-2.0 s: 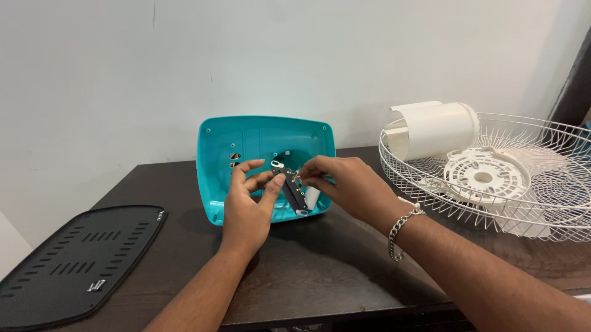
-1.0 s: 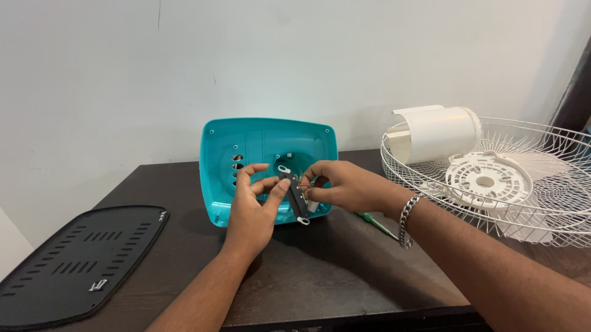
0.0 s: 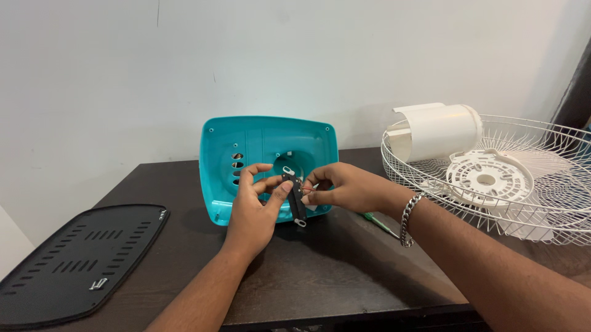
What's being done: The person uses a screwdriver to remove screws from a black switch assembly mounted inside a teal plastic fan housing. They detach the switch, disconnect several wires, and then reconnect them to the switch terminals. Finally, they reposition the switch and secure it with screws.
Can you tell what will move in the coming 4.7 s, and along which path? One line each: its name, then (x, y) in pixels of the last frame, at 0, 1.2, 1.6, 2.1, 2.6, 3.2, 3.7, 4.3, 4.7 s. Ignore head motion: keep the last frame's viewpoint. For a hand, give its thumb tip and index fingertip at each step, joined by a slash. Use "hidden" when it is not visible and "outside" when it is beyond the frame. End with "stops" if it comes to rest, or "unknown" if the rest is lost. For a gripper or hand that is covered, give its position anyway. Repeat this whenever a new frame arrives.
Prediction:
black switch assembly: (295, 196) (293, 195) (292, 195) (294, 197) (291, 195) (291, 195) (279, 188) (285, 186) (257, 181)
red wire: hidden hidden hidden hidden hidden hidden (305, 181) (306, 177) (283, 175)
left hand: (288, 184)/(269, 168) (300, 201)/(288, 166) (295, 195)/(280, 164) (298, 198)/(285, 166) (298, 199)/(287, 168) (297, 202)/(282, 166) (286, 185)/(266, 162) (294, 183)/(271, 165) (264, 177)/(242, 154)
right hand: (305, 203)/(309, 202) (302, 177)/(305, 194) (307, 197)/(305, 188) (302, 194)/(305, 189) (304, 191)/(303, 196) (305, 194)/(302, 197) (312, 186)/(320, 175) (329, 181)/(328, 179) (302, 196)/(298, 176)

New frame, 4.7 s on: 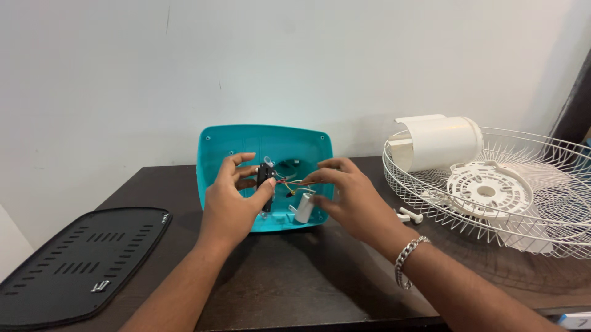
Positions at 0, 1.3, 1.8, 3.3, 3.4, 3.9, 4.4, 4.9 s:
black switch assembly: (265, 186) (269, 189) (265, 189) (259, 183) (254, 183) (233, 185) (231, 187) (237, 190)
red wire: (297, 183) (304, 187) (304, 187) (304, 187) (304, 187) (304, 187) (304, 187) (319, 180)
left hand: (272, 182)/(252, 159) (279, 188)/(251, 161) (270, 187)/(252, 161) (271, 190)/(251, 174) (267, 191)/(246, 174) (240, 188)/(225, 178) (239, 184)/(226, 183) (244, 186)/(233, 186)
right hand: (310, 202)/(306, 182) (304, 216)/(316, 214) (323, 196)/(339, 184) (317, 205)/(341, 179) (322, 202)/(339, 163) (325, 185)/(326, 172) (326, 212)/(336, 186) (340, 182)/(347, 183)

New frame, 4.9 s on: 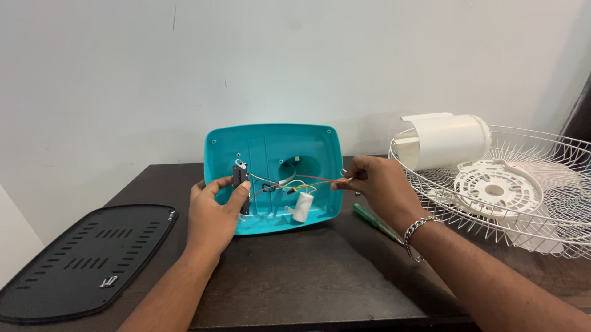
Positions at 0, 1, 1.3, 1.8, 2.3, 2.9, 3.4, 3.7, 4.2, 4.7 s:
black switch assembly: (241, 188) (236, 182) (237, 191) (246, 192) (261, 198) (271, 194) (277, 195) (280, 199) stops
red wire: (321, 179) (319, 195) (322, 188) (321, 175) (317, 196) (307, 193) (307, 192) (306, 193) (308, 197) (308, 198)
left hand: (247, 185)/(237, 185) (246, 181)/(227, 172) (248, 197)/(228, 185) (257, 194)/(235, 183) (274, 204)/(251, 188) (270, 185)/(272, 190) (283, 196)/(274, 187) (285, 201)/(274, 188) stops
right hand: (344, 181)/(351, 182) (334, 206)/(329, 199) (335, 199)/(339, 196) (337, 191)/(326, 181) (322, 203)/(313, 193) (315, 202)/(307, 195) (304, 203)/(303, 197) stops

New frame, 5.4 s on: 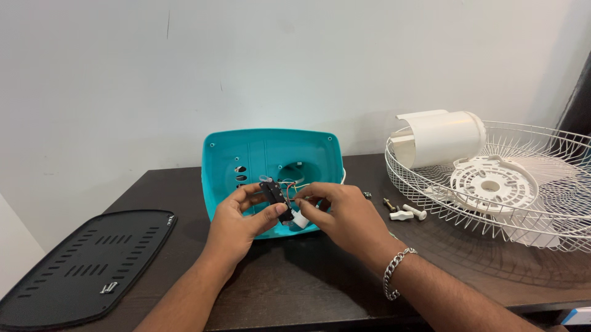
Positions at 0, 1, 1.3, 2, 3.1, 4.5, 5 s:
black switch assembly: (276, 200) (275, 200) (275, 199) (282, 201) (281, 200) (225, 185) (236, 180)
red wire: (292, 197) (291, 197) (291, 197) (294, 197) (293, 196) (289, 191) (284, 187)
left hand: (284, 205)/(273, 190) (281, 201)/(273, 186) (281, 203)/(272, 186) (287, 211)/(272, 186) (287, 208)/(269, 186) (224, 192)/(212, 174) (233, 190)/(207, 162)
right hand: (301, 205)/(298, 201) (299, 206)/(296, 201) (300, 205)/(299, 200) (296, 204)/(299, 203) (293, 204)/(295, 201) (290, 196)/(296, 184) (301, 193)/(300, 186)

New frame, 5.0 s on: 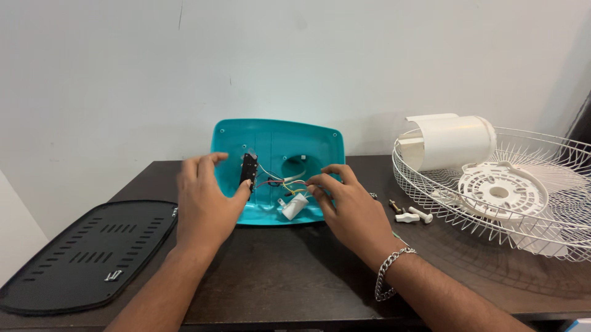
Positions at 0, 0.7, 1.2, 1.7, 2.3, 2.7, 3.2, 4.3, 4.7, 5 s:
black switch assembly: (248, 175) (270, 184) (268, 182) (271, 178) stops
teal plastic fan housing: (277, 172) (299, 176) (295, 174) (297, 174) (292, 175) (297, 176) stops
red wire: (297, 184) (345, 191) stops
left hand: (246, 185)/(221, 156) (268, 187)/(241, 158) (266, 185)/(253, 170) (236, 163)/(255, 174) (264, 175)/(260, 166) (268, 175)/(258, 168) (265, 175)/(258, 168) (231, 201)/(224, 185) (128, 273)/(121, 263) (135, 274)/(125, 270)
right hand: (314, 192)/(313, 185) (283, 205)/(293, 182) (265, 199)/(284, 169) (271, 189)/(280, 162) (262, 189)/(279, 154) (344, 182)/(344, 182) (393, 187)/(390, 186) (276, 205)/(270, 177) stops

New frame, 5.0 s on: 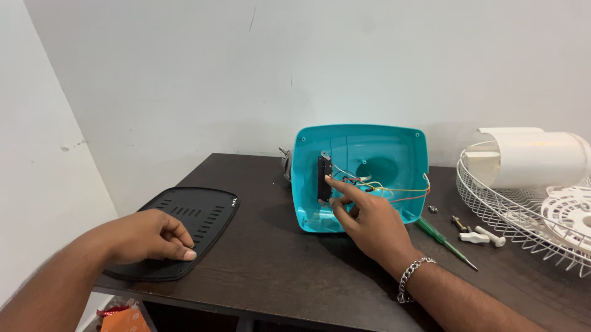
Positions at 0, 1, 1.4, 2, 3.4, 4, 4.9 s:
small silver screw: hidden hidden (209, 220) (331, 189) (328, 201) (328, 154) (329, 153)
left hand: (197, 256)/(188, 251) (196, 220)/(189, 231) (213, 213)/(208, 214) (330, 195)/(325, 177) (331, 179)/(319, 172) (333, 182)/(321, 169) (336, 181)/(320, 168)
right hand: (334, 208)/(328, 181) (336, 210)/(329, 182) (333, 209)/(326, 182) (336, 199)/(331, 189) (334, 202)/(328, 198) (336, 158)/(336, 154) (335, 158)/(331, 155)

